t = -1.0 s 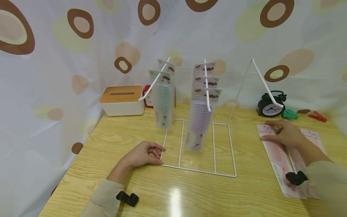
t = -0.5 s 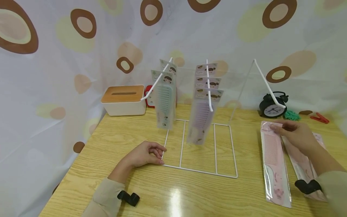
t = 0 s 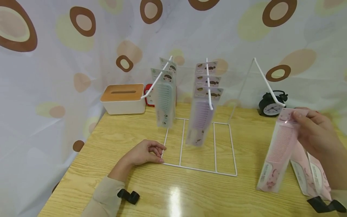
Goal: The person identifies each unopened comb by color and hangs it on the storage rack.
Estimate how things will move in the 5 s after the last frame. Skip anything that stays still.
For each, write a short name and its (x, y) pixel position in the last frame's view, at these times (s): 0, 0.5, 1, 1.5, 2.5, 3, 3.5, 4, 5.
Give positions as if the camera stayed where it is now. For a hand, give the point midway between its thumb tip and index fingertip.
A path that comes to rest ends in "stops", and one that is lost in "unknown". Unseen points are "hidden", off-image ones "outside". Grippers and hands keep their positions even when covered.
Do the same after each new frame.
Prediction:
pink comb in clear packaging: (280, 149) (267, 138) (268, 141) (251, 117) (249, 95) (246, 93) stops
right hand: (290, 115) (290, 120) (284, 104) (271, 93) (265, 76) (273, 98) (278, 120) (281, 128) (292, 121)

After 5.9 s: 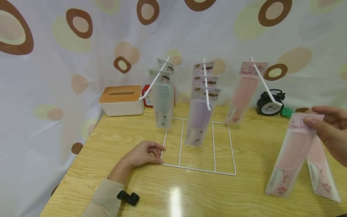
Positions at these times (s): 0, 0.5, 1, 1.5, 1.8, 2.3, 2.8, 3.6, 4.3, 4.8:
pink comb in clear packaging: (293, 154) (274, 138) (263, 135) (259, 138) (255, 135) (248, 110) (245, 104) stops
right hand: (306, 113) (294, 112) (284, 104) (284, 103) (281, 99) (270, 88) (269, 83) (282, 104) (298, 124) (302, 130)

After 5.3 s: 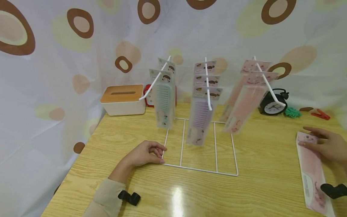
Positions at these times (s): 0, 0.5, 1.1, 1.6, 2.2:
right hand: (301, 131) (309, 128) (311, 122) (303, 116) (289, 99)

